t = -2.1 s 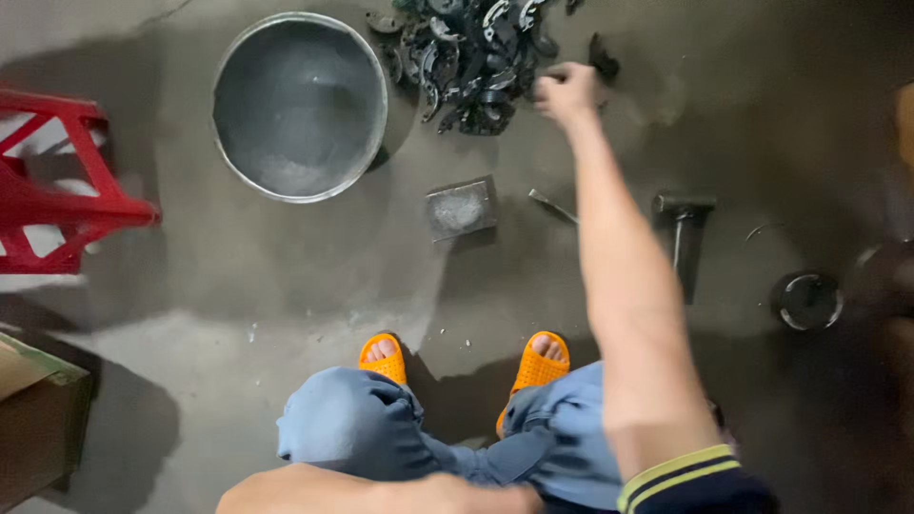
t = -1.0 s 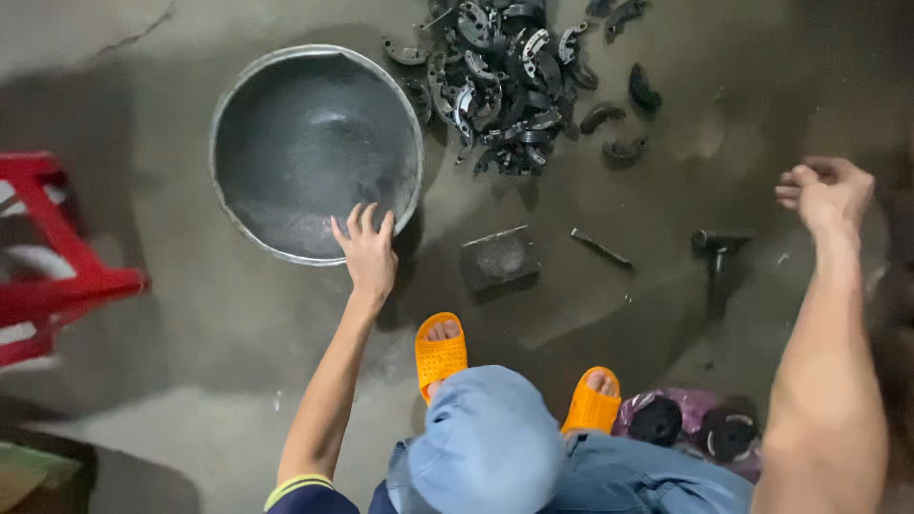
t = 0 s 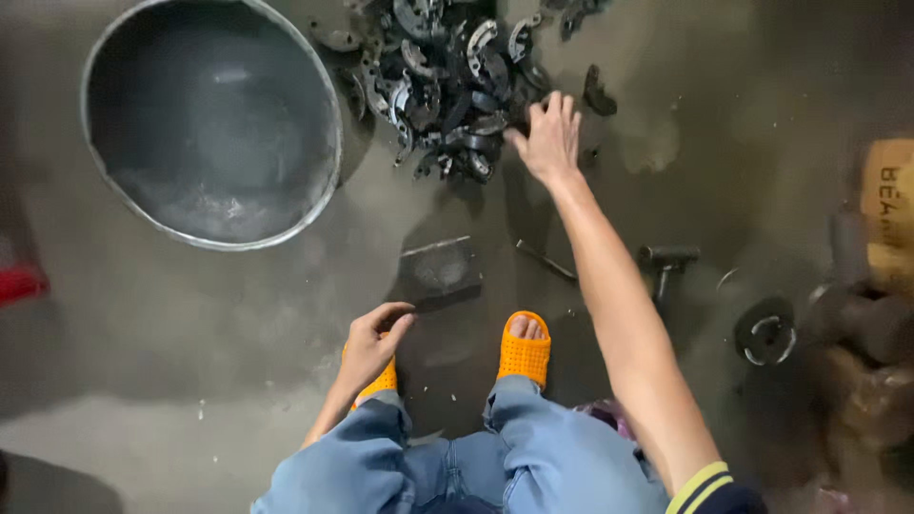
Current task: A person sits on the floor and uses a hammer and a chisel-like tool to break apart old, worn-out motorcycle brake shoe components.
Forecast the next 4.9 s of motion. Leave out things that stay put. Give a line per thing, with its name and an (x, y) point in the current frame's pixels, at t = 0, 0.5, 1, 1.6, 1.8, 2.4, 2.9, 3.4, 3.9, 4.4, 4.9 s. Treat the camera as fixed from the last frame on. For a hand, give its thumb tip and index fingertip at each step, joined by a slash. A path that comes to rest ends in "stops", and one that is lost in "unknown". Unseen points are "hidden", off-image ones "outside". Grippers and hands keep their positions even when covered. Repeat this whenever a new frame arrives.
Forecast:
dark curved brake shoe: hidden (493, 168) (237, 144) stops
dark curved brake shoe: hidden hidden hidden (443, 137) (320, 171) (265, 154) stops
dark curved brake shoe: hidden hidden hidden hidden hidden (494, 80) (408, 197) (238, 141) (252, 147) stops
dark curved brake shoe: (577, 14) (577, 14) (577, 14) (577, 14) (577, 14) (577, 14) (577, 14) (577, 14) (577, 14) (588, 17) (525, 187)
left hand: (412, 317)/(418, 305) (466, 234)/(466, 217) (241, 153)/(235, 133) (416, 169)/(408, 142) (323, 152)/(326, 160) (302, 157)/(296, 130) (397, 207)/(402, 186) (239, 158)/(219, 134) (452, 303)/(454, 273) (424, 316)/(424, 298) (465, 256)/(471, 235)
right hand: (510, 132)/(536, 111) (509, 192)/(507, 180) (538, 91)/(553, 68) (469, 191)/(482, 146) (526, 155)/(534, 135) (488, 97)/(503, 76) (430, 224)/(420, 191) (598, 138)/(599, 126) (571, 63)/(575, 55) (586, 33)/(588, 30) (539, 211)/(532, 200)

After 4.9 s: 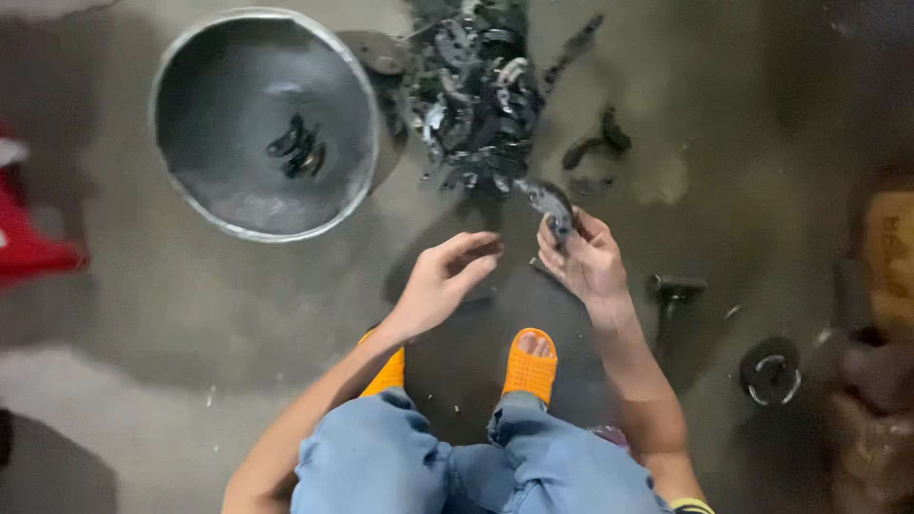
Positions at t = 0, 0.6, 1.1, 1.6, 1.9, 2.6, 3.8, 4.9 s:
dark curved brake shoe: (550, 204) (335, 187) (292, 161) (292, 161) (292, 161) hidden hidden hidden
silver-sided brake shoe: hidden hidden (474, 177) (477, 196) (457, 230) (286, 165) stops
left hand: (492, 260)/(498, 242) (368, 185)/(359, 188) (438, 172)/(444, 154) (457, 204)/(458, 203) (429, 246)/(441, 230) (327, 203)/(353, 199) (418, 228)/(412, 203) (402, 299)/(406, 284)
right hand: (562, 226)/(556, 215) (485, 268)/(485, 244) (496, 272)/(494, 260) (503, 290)/(500, 280) (484, 284)/(481, 274) (504, 216)/(513, 204) (509, 179)/(512, 176) (456, 118)/(470, 112)

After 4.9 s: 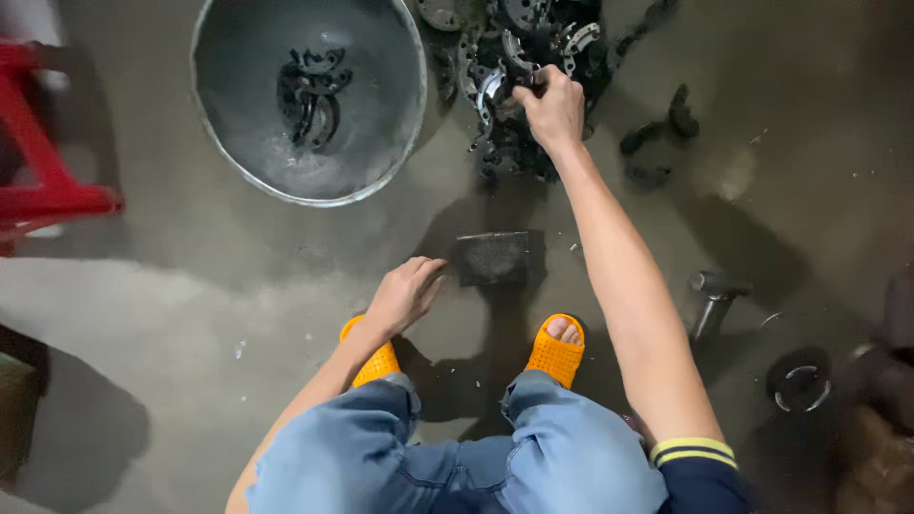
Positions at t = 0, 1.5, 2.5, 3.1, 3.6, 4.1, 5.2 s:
steel hammer: (718, 296) (715, 302) (527, 301) (561, 311) (566, 312) (537, 314) (570, 326)
dark curved brake shoe: (531, 83) (479, 276) (476, 267) (276, 74) (276, 74) (276, 74) hidden
grooved brake shoe: hidden hidden hidden hidden (496, 93) (479, 273) (332, 156)
left hand: (443, 279)/(447, 264) (480, 288)/(466, 266) (478, 277)/(467, 270) (454, 164)/(449, 142) (493, 110)/(487, 95) (477, 284)/(501, 261) (378, 166)/(351, 142)
right hand: (516, 90)/(531, 83) (689, 334)/(710, 334) (521, 310)/(530, 316) (548, 323)/(555, 330) (547, 325)/(546, 327) (533, 323)/(527, 341) (552, 333)/(550, 344)

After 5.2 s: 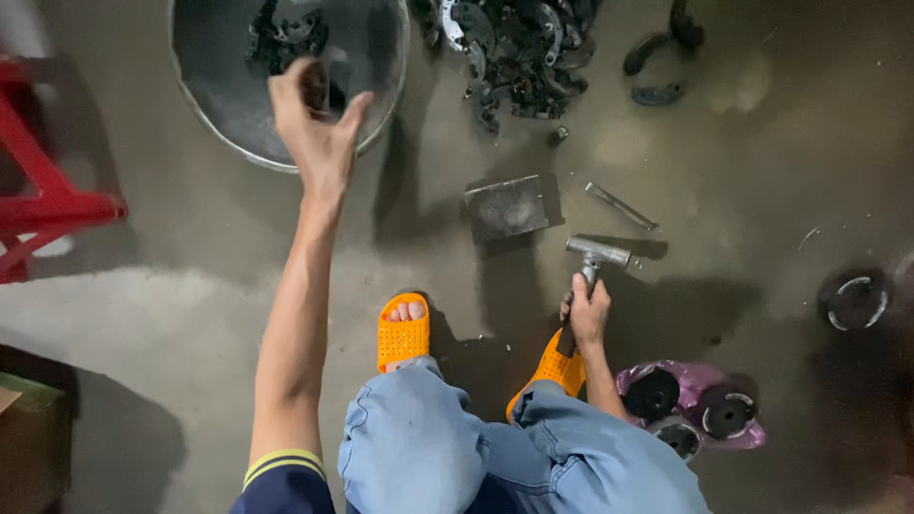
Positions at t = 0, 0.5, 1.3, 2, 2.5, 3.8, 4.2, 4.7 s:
steel hammer: (596, 260) (589, 252) (589, 255) (588, 255) (588, 254) (561, 195) (580, 205) (630, 270)
grooved brake shoe: hidden (460, 95) (329, 12) hidden hidden hidden hidden hidden
brake shoe with worn lining: hidden hidden hidden (361, 179) (407, 212) (510, 223) stops
left hand: (370, 100)/(337, 71) (453, 102)/(447, 81) (331, 33)/(325, 2) (370, 216)/(387, 159) (429, 249)/(421, 147) (496, 227)/(488, 221) (498, 228)/(489, 221) (508, 231)/(496, 208)
right hand: (577, 277)/(576, 289) (573, 273)/(581, 285) (571, 275)/(583, 290) (567, 276)/(578, 287) (571, 273)/(584, 286) (543, 231)/(557, 233) (554, 234)/(571, 230) (627, 295)/(644, 282)

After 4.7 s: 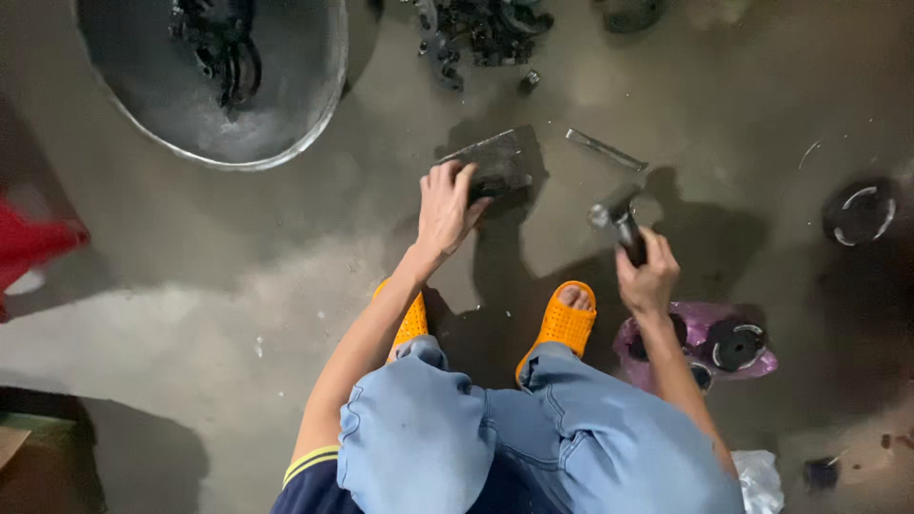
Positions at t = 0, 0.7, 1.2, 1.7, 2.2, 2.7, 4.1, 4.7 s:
steel hammer: (620, 216) (612, 225) (612, 226) (612, 227) (639, 201) (639, 202) (502, 123) (449, 135)
steel chisel: (606, 150) (600, 146) (582, 241) (506, 171) (397, 141) (460, 149) (448, 145) (441, 150)
brake shoe with worn lining: (490, 187) (480, 179) (560, 284) (507, 227) (460, 176) hidden hidden hidden
left hand: (485, 193)/(468, 170) (470, 195)/(457, 175) (581, 282)/(582, 271) (536, 203)/(524, 202) (416, 150)/(417, 142) (470, 173)/(464, 161) (458, 165)/(453, 164) (465, 179)/(468, 168)
right hand: (619, 242)/(636, 226) (620, 167)/(633, 156) (590, 221)/(593, 220) (614, 232)/(644, 221) (636, 222)/(658, 213) (634, 229)/(662, 213) (509, 151)/(512, 169) (466, 153)/(462, 138)

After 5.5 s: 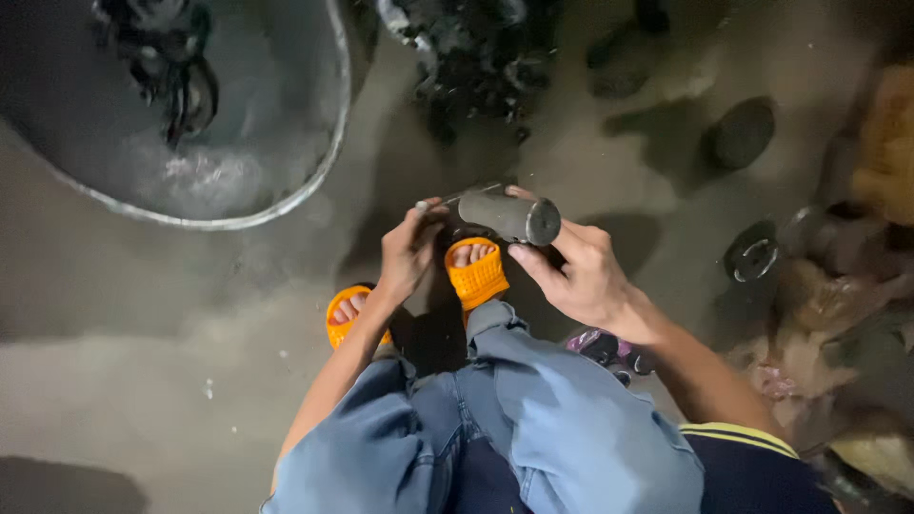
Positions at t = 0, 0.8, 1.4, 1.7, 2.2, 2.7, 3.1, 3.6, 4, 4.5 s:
steel hammer: (511, 221) (553, 237) (496, 225) (494, 207) (490, 200) (440, 231) (427, 213) (422, 221) (588, 195) (647, 226)
steel chisel: (427, 217) (419, 231) (422, 221) (423, 221) (439, 224) (449, 239) (433, 234) (411, 227) (392, 221) (450, 237)
left hand: (438, 227)/(447, 212) (436, 227)/(446, 222) (435, 226)/(432, 214) (437, 224)/(437, 222) (443, 232)/(444, 228) (446, 246)/(458, 233) (428, 242)/(420, 250) (435, 234)/(437, 232) (425, 227)/(430, 220) (455, 255)/(442, 264)
right hand: (510, 244)/(505, 239) (541, 257)/(541, 226) (504, 252)/(508, 245) (508, 227)/(518, 236) (509, 221)/(503, 212) (469, 256)/(462, 227) (459, 243)/(447, 208) (463, 252)/(442, 208) (579, 223)/(604, 194) (753, 168)/(768, 171)

